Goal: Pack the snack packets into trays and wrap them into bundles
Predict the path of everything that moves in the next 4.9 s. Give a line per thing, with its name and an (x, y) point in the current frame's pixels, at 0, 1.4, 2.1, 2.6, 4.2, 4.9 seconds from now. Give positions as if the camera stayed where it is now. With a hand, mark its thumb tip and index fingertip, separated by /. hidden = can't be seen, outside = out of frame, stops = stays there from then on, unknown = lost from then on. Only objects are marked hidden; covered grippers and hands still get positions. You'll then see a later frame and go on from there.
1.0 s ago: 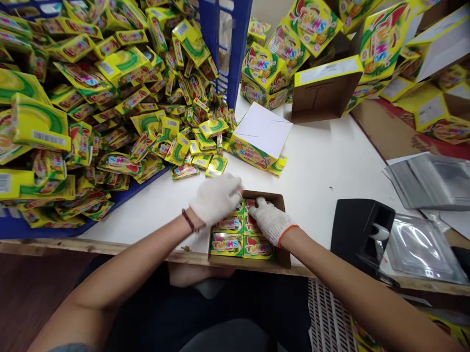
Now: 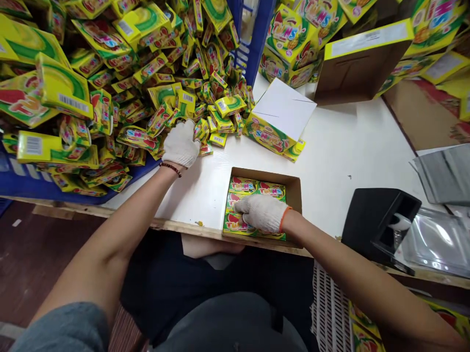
yellow-green snack packet: (204, 151) (206, 154) (245, 178) (237, 183) (242, 181) hidden
yellow-green snack packet: hidden (180, 140) (180, 140) (204, 160) (268, 201) hidden
yellow-green snack packet: (137, 138) (137, 138) (137, 138) (137, 138) (147, 142) (255, 176)
left hand: (205, 134)/(193, 130) (205, 164)/(198, 153) (211, 164)/(206, 156) (208, 169)/(197, 150) (199, 150)/(187, 127) (252, 180)/(243, 164)
right hand: (245, 218)/(242, 219) (248, 200)/(246, 201) (259, 182)/(249, 175) (252, 187)/(245, 188) (274, 217)/(266, 212) (271, 221)/(266, 221)

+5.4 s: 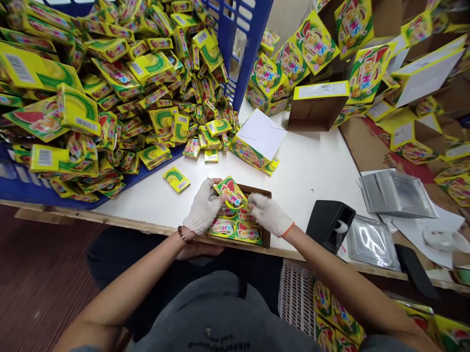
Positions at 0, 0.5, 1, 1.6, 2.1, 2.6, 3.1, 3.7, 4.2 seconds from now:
yellow-green snack packet: (231, 193) (246, 199) (245, 197) hidden hidden hidden hidden hidden hidden
yellow-green snack packet: (176, 179) (176, 179) (188, 184) (186, 174) (253, 197) (262, 198) hidden hidden hidden
left hand: (231, 194)/(223, 182) (229, 191)/(225, 176) (184, 185)/(176, 168) (192, 179)/(192, 175) (243, 184)/(240, 198) (254, 210)/(260, 200) (261, 213)/(268, 198) (253, 200)/(254, 199) (251, 197)/(256, 195)
right hand: (248, 207)/(243, 205) (250, 200)/(242, 198) (249, 212)/(245, 205) (241, 202)/(237, 198) (258, 194)/(253, 193) (263, 193)/(262, 194) (270, 192)/(264, 194) (262, 212)/(258, 214) (255, 206)/(250, 204)

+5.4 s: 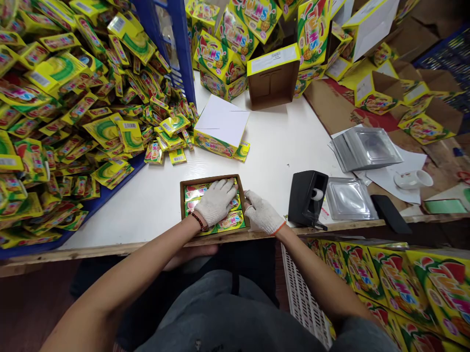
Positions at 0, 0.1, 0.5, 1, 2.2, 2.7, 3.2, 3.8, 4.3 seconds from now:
yellow-green snack packet: (242, 152) (242, 152) (242, 152) (242, 152) (240, 152) (248, 170) (199, 207) (196, 232) hidden
yellow-green snack packet: (112, 172) (112, 172) (112, 172) (112, 172) (112, 172) (112, 172) (112, 172) (117, 175) (169, 200)
left hand: (232, 203)/(237, 187) (232, 203)/(237, 187) (235, 205)/(238, 192) (237, 206)/(238, 189) (224, 212)/(227, 200) (219, 209)/(224, 207) (206, 214)/(204, 194) (120, 186)/(114, 175) (167, 207)/(167, 206)
right hand: (246, 205)/(240, 201) (246, 205)/(241, 201) (246, 206)/(239, 199) (246, 207)/(238, 201) (241, 157)/(241, 146) (248, 175)/(247, 169) (204, 193)/(197, 186) (195, 228)/(199, 233) (178, 211)/(162, 202)

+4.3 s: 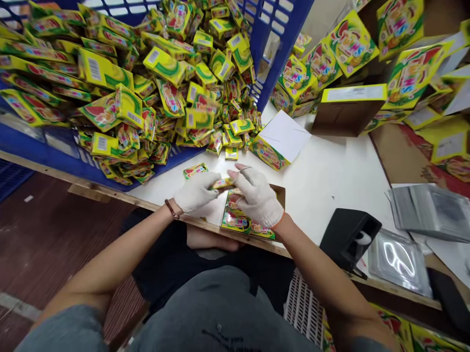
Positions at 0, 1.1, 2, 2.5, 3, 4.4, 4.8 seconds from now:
yellow-green snack packet: (224, 183) (243, 189) (238, 191) hidden hidden hidden hidden
yellow-green snack packet: hidden (207, 165) (208, 163) (217, 160) (262, 190) (259, 221) hidden
left hand: (223, 188)/(221, 187) (236, 201)/(233, 181) (214, 178)/(221, 164) (216, 171)/(212, 155) (253, 191)/(253, 194) (240, 233)/(237, 227) (222, 207)/(220, 203)
right hand: (235, 193)/(226, 181) (242, 192)/(239, 181) (240, 197)/(236, 189) (249, 202)/(252, 188) (269, 190)/(263, 181) (257, 220)/(256, 220) (258, 228)/(259, 228)

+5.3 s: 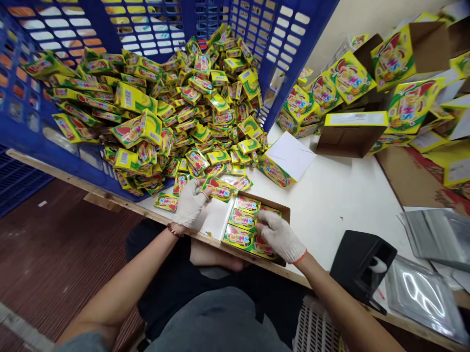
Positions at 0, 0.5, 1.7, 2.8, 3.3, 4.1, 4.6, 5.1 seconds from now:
yellow-green snack packet: (219, 189) (249, 204) hidden hidden hidden hidden hidden hidden
yellow-green snack packet: (241, 183) (241, 183) (241, 183) (241, 183) (246, 185) (242, 235) hidden hidden
yellow-green snack packet: (197, 159) (197, 159) (197, 159) (197, 159) (200, 158) (225, 213) (243, 226) (249, 213)
left hand: (212, 188)/(207, 184) (226, 196)/(222, 188) (253, 215)/(256, 209) (277, 232)/(274, 226) (208, 168)/(197, 151) (223, 204)/(225, 207) (238, 220)/(240, 206) (218, 188)/(215, 179)
right hand: (259, 224)/(254, 224) (267, 222)/(263, 221) (274, 206)/(270, 204) (276, 193)/(267, 186) (251, 191)/(248, 183) (251, 245)/(248, 230) (257, 223)/(252, 212) (259, 215)/(252, 209)

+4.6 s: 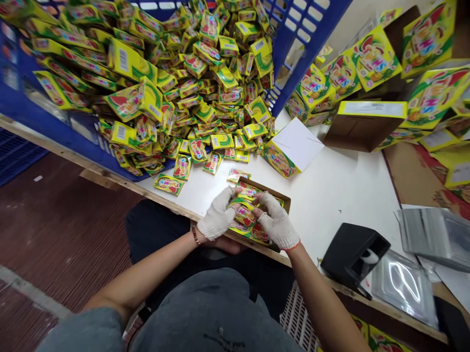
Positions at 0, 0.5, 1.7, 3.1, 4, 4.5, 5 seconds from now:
yellow-green snack packet: (170, 184) (170, 184) (170, 184) (170, 184) (170, 184) (170, 184) (171, 193)
yellow-green snack packet: (182, 167) (182, 167) (182, 167) (182, 167) (194, 165) (246, 187) (247, 189)
yellow-green snack packet: (243, 210) (249, 198) hidden hidden hidden hidden hidden
yellow-green snack packet: (212, 163) (215, 161) (252, 195) (261, 217) hidden hidden hidden
left hand: (238, 204)/(241, 191) (218, 172)/(215, 163) (239, 202)/(253, 185) (251, 221)/(249, 221) (198, 174)/(194, 159) (233, 195)/(237, 180) (177, 190)/(171, 184)
right hand: (257, 209)/(252, 198) (259, 201)/(252, 195) (260, 192)/(257, 179) (268, 219)/(260, 216) (260, 213)/(259, 216) (278, 204)/(273, 207) (266, 211)/(266, 205)

